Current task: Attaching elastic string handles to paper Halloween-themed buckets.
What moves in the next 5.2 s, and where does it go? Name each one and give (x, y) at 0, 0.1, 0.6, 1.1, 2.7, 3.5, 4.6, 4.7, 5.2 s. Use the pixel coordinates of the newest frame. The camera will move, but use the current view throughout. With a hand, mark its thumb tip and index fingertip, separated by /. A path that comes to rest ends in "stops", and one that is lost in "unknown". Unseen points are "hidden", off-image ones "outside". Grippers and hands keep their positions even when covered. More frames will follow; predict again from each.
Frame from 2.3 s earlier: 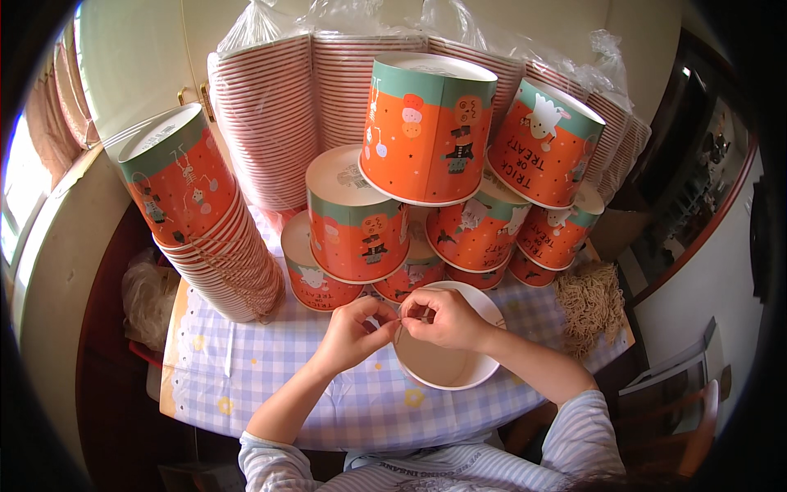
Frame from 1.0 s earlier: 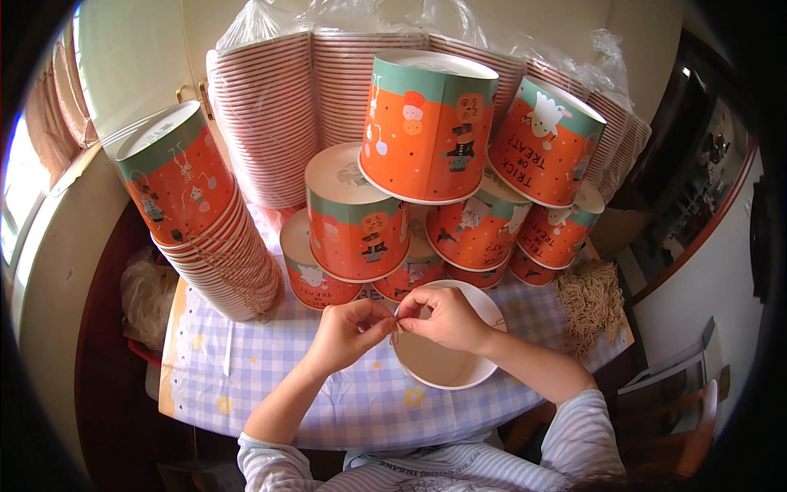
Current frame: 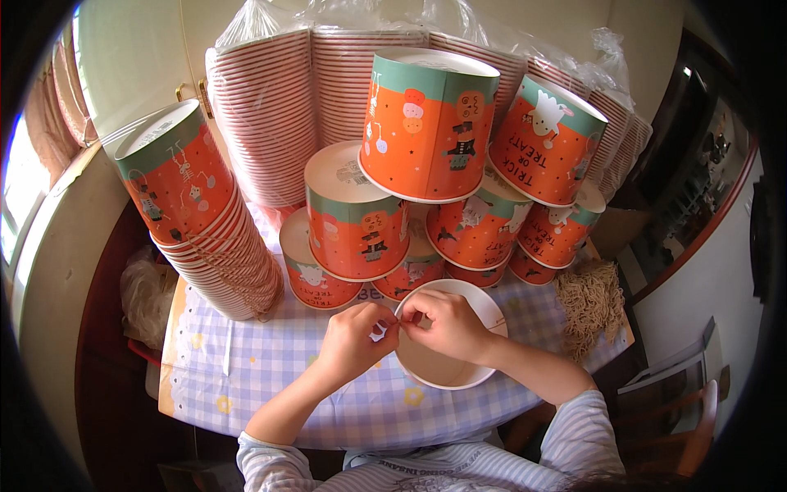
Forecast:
tan elastic string: (400, 323) (399, 324) (400, 318) (399, 318) (402, 316) (405, 323) (423, 336) (422, 334) (417, 339)
left hand: (395, 329)/(390, 322) (392, 329)/(389, 322) (390, 322)/(390, 319) (391, 320)/(391, 315) (395, 323)/(391, 318) (397, 327)/(391, 320) (412, 342)/(413, 334) (409, 343)/(414, 333) (405, 347)/(404, 339)
right hand: (407, 324)/(409, 316) (407, 326)/(409, 318) (405, 320)/(401, 313) (403, 324)/(403, 315) (407, 315)/(401, 311) (411, 323)/(411, 321) (433, 334)/(429, 332) (432, 333)/(427, 333) (427, 339)/(424, 337)

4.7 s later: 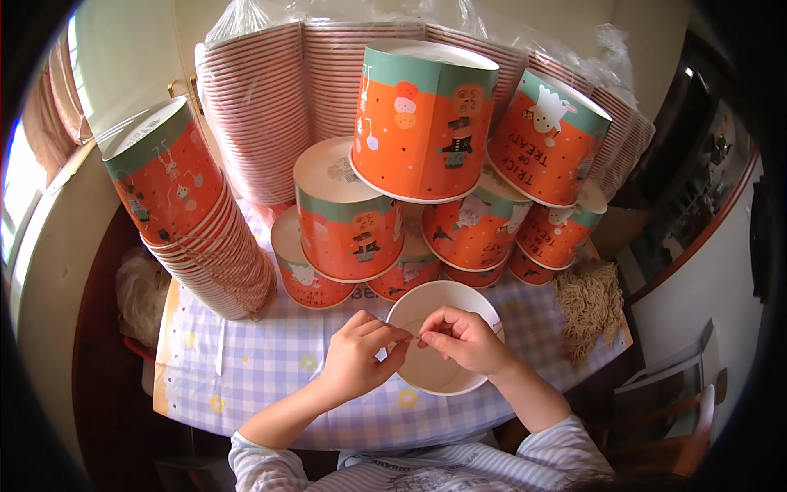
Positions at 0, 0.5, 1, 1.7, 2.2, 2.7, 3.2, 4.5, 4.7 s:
left hand: (403, 346)/(407, 335) (398, 350)/(397, 342) (402, 351)/(402, 345) (403, 348)/(400, 342) (401, 357)/(399, 352) stops
right hand: (426, 336)/(421, 335) (421, 342)/(418, 339) (420, 346)/(419, 341) (419, 350)/(416, 345) (422, 349)/(421, 343) (419, 357)/(422, 352) (419, 352)/(420, 347) (411, 359)/(411, 339) (413, 354)/(412, 346)

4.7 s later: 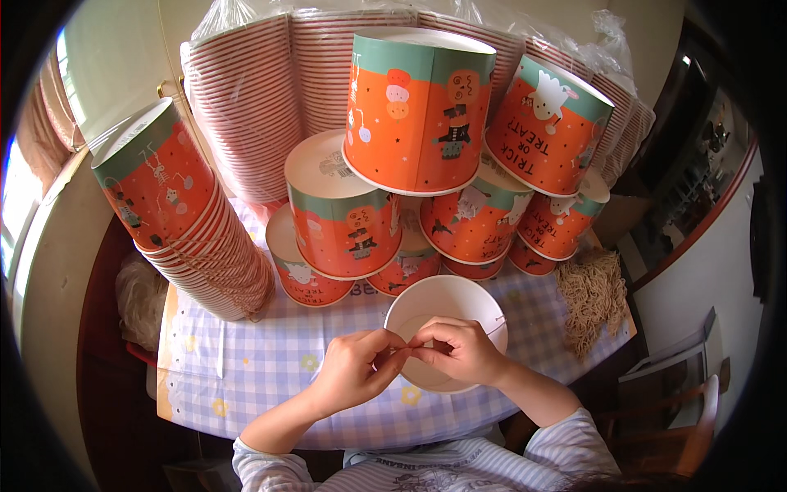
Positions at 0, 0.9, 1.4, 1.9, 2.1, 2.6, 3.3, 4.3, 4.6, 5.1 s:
tan elastic string: (408, 348) (406, 344) (405, 344) (408, 338) (405, 338) (415, 341) (403, 336) (411, 347) (427, 335) (442, 327)
left hand: (404, 353)/(400, 350) (392, 346)/(390, 342) (389, 339)/(388, 337) (387, 341)/(386, 336) (395, 345)/(396, 325) (404, 349)/(408, 340) (390, 338)/(388, 335) (402, 344)/(400, 343) (402, 356)/(403, 352) (380, 343)/(382, 338)
right hand: (414, 352)/(413, 344) (418, 350)/(419, 342) (423, 348)/(424, 345) (424, 341)/(424, 335) (427, 338)/(428, 324) (423, 346)/(425, 327) (420, 357)/(418, 335) (428, 348)/(421, 338) (451, 315)/(449, 312) (503, 307)/(505, 307)

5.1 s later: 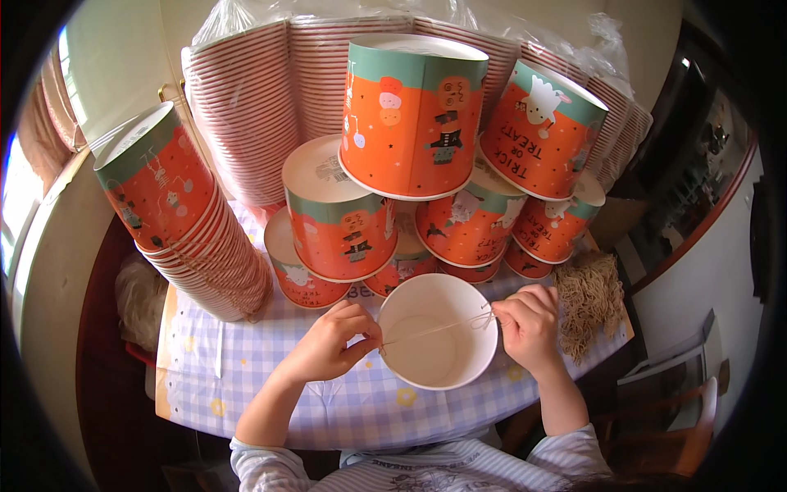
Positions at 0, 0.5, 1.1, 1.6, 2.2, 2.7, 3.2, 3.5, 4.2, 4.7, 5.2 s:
orange Halloween paper bucket: (438, 332) (446, 326) (463, 320) (461, 321) (457, 320) (455, 320) (455, 320) (455, 320) (456, 321) (459, 353) (258, 355)
tan elastic string: (437, 328) (441, 339) (477, 359) (438, 380) (429, 383) (424, 384) (424, 384) (425, 384) (433, 391) (489, 305) hidden
left hand: (375, 344)/(378, 340) (378, 347)/(380, 346) (418, 362)/(417, 363) (419, 375)/(425, 372) (427, 374)/(427, 367) (422, 371)/(421, 366) (419, 369)/(416, 364) (420, 365)/(419, 363) (407, 363)/(410, 356) (380, 347)/(408, 324) (194, 301)/(203, 298)
right hand: (497, 310)/(499, 309) (486, 347)/(490, 343) (422, 417)/(416, 401) (441, 396)/(442, 393) (431, 400)/(432, 398) (432, 397)/(434, 400) (433, 395)/(434, 396) (430, 401)/(434, 403) (441, 404)/(451, 404) (497, 375)/(495, 374) (367, 245)/(348, 259)

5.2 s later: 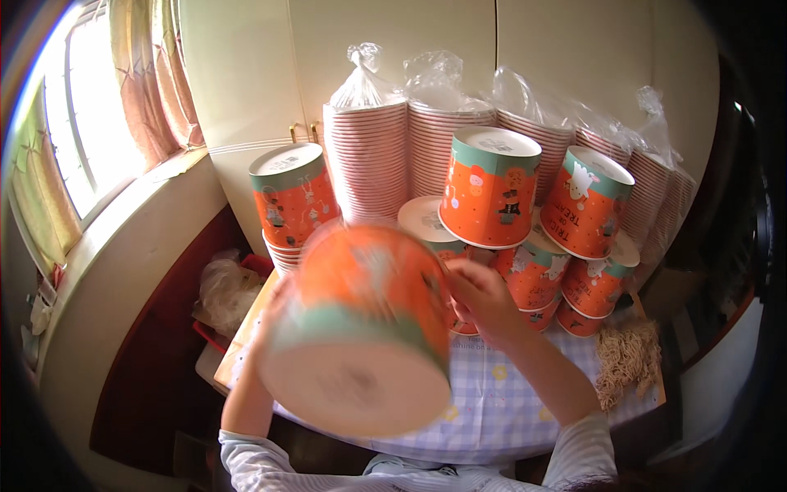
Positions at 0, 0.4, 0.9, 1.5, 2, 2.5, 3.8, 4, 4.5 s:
orange Halloween paper bucket: (359, 327) (267, 131) (288, 171) (294, 191) stops
orange Halloween paper bucket: (489, 188) (489, 188) (489, 188) (489, 188) (489, 188) (489, 188) (432, 343) (466, 374) (512, 381)
left hand: (308, 291)/(314, 291) (237, 161)/(241, 163) (253, 192)/(260, 191) (264, 210)/(270, 208) (265, 216)/(271, 213) (266, 220)/(257, 212) (376, 319)/(384, 308) (413, 346)/(425, 345) (475, 342)/(479, 347)
right hand: (448, 269)/(434, 279) (335, 146)/(333, 162) (332, 197)/(334, 198) (333, 215)/(340, 212) (335, 219)/(341, 215) (345, 286)/(354, 265) (501, 386)/(499, 358) (544, 384)/(538, 337) (557, 391)/(571, 353)

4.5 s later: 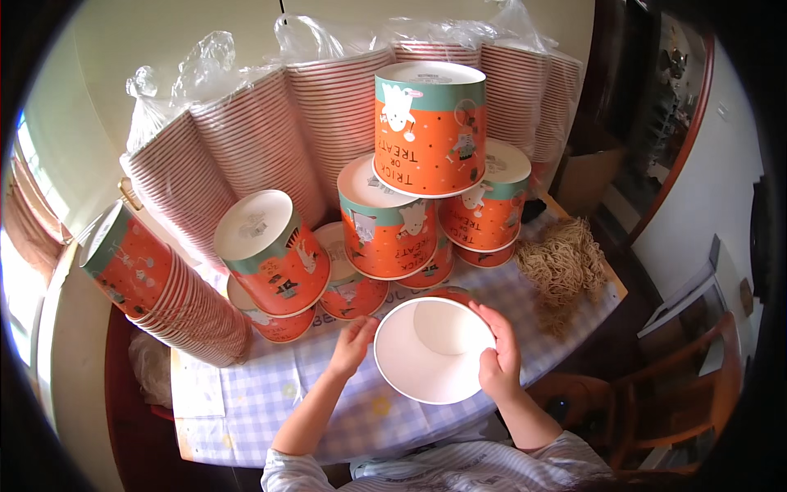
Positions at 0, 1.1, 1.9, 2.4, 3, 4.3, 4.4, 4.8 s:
orange Halloween paper bucket: (434, 346) (412, 357) (422, 336) (427, 338) (405, 340) (399, 389) stops
left hand: (374, 322)/(383, 323) (382, 329)/(373, 313) (408, 349)/(412, 342) (421, 360)/(421, 348) (429, 399)/(431, 393) (399, 382)/(410, 347) stops
right hand: (483, 350)/(480, 307) (415, 353)/(408, 333) (423, 350)/(417, 335) (423, 351)/(425, 345) (518, 298)/(521, 298) (429, 339)/(409, 335) stops

